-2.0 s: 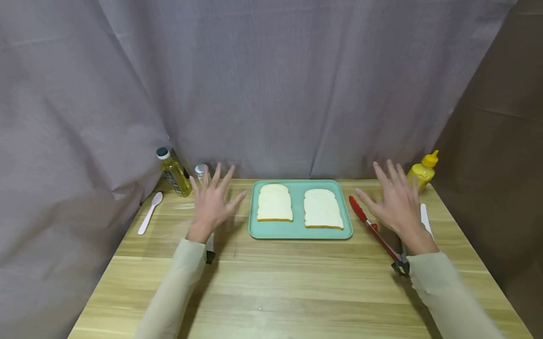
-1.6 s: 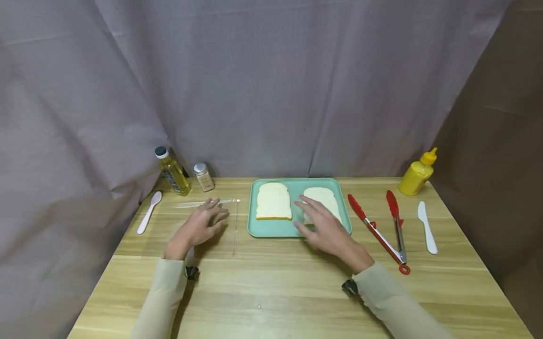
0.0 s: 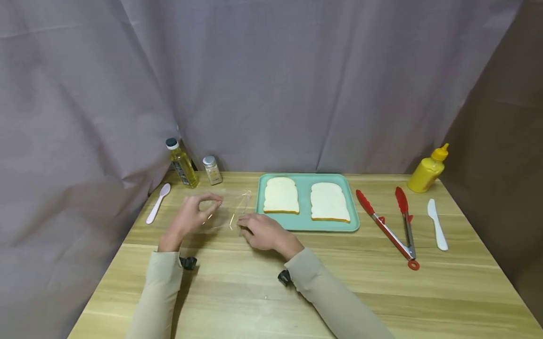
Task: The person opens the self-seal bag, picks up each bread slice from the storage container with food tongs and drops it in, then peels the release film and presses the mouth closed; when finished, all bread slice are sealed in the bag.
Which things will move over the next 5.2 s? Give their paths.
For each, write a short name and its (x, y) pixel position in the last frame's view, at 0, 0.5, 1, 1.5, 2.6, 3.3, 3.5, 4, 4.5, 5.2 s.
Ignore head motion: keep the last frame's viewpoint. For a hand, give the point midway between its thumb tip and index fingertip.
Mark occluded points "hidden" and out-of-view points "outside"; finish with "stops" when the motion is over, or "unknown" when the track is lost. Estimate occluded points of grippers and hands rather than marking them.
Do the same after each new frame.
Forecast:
red-tipped metal tongs: (395, 226) (395, 226) (395, 226) (395, 226) (395, 226) (395, 227) (395, 227) (388, 223) (355, 232) (345, 232)
right hand: (249, 225) (243, 226) (239, 227) (242, 224) (356, 202) (403, 218) (401, 224) (395, 223) (363, 225) (352, 229)

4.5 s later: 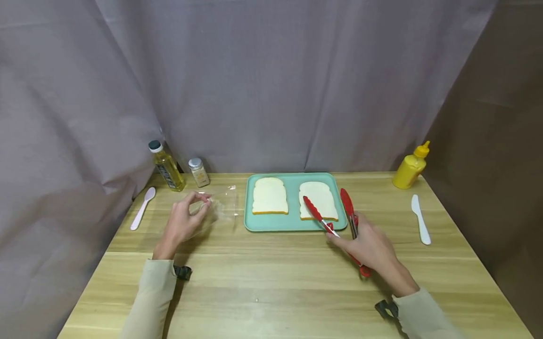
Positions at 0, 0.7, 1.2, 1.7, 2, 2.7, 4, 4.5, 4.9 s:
red-tipped metal tongs: (342, 231) (332, 231) (331, 210) (326, 217) (334, 218) (336, 216) (347, 203) (332, 206) (303, 221)
white bread slice: (318, 201) (317, 199) (314, 193) (313, 191) (316, 190) (318, 188) (319, 180) (296, 182) (263, 204)
right hand: (349, 223) (339, 228) (338, 209) (337, 217) (344, 220) (346, 218) (358, 210) (345, 212) (318, 224)

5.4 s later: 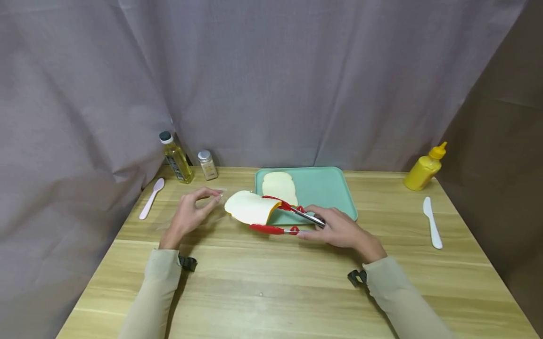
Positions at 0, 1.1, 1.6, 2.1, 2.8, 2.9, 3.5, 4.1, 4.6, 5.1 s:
clear self-seal plastic bag: (205, 209) (207, 209) (207, 207) (210, 204) (212, 200) (212, 201) (212, 205) stops
red-tipped metal tongs: (293, 218) (274, 217) (266, 217) (257, 215) (253, 212) (253, 212) (251, 215) stops
white bread slice: (251, 207) (233, 210) (226, 212) (220, 210) (217, 204) (217, 205) stops
right hand: (309, 225) (291, 220) (282, 220) (275, 219) (268, 215) stops

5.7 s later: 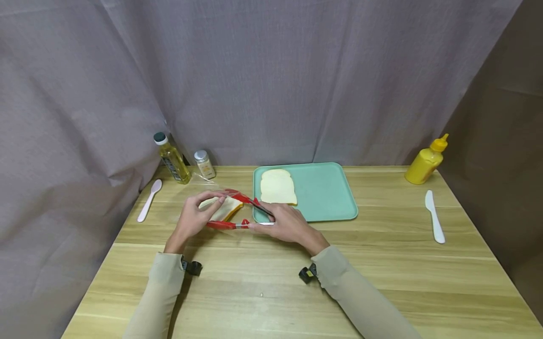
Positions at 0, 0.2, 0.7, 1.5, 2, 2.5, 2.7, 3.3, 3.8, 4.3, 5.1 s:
red-tipped metal tongs: (246, 211) (247, 212) (247, 209) (262, 214) (295, 204) (298, 203) (306, 204) (308, 204) (307, 202) (315, 199) (317, 201)
white bread slice: (220, 207) (220, 204) (218, 203) (213, 207) stops
white bread slice: (278, 187) (278, 187) (278, 187) (278, 187) (278, 187) (279, 187) (283, 185) (285, 184) (284, 182) (286, 178) (282, 181)
left hand: (235, 198) (235, 199) (234, 198) (225, 189) (223, 189) (231, 195) (233, 197) (235, 200) (234, 199) (233, 197) (231, 195)
right hand: (261, 216) (263, 214) (262, 213) (279, 217) (310, 207) (314, 206) (323, 207) (326, 208) (322, 207) (330, 203) (333, 205)

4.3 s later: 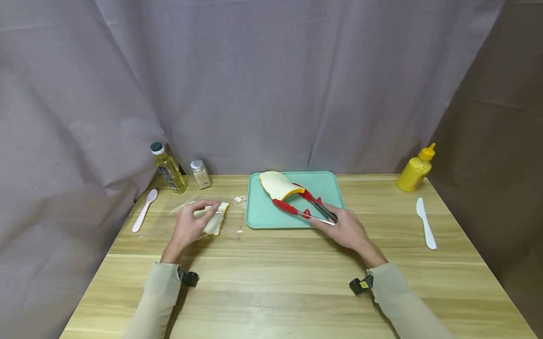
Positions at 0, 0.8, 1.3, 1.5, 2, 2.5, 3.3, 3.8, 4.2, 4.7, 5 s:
red-tipped metal tongs: (310, 206) (312, 207) (311, 208) (308, 213) (301, 222) (292, 227) (280, 221) (272, 219) (266, 219) (258, 218) (256, 219)
white bread slice: (281, 186) (277, 189) (272, 191) (266, 198) (255, 213) (244, 222) (235, 217) (230, 216) (224, 216) (216, 215) (215, 215)
right hand: (324, 210) (327, 211) (327, 213) (324, 217) (318, 225) (308, 229) (296, 224) (288, 221) (281, 220) (273, 219) (271, 219)

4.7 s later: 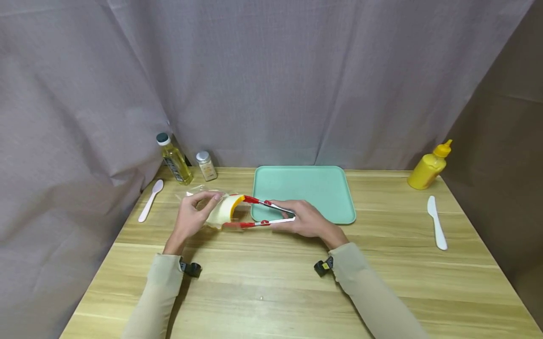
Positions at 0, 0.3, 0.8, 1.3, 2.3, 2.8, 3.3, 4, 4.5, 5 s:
red-tipped metal tongs: (263, 213) (261, 214) (254, 212) (252, 212) (244, 212) (244, 212) (250, 214) (276, 214) (349, 193) (393, 196)
right hand: (278, 214) (276, 214) (271, 214) (269, 214) (260, 215) (263, 214) (269, 216) (293, 217) (365, 201) (407, 203)

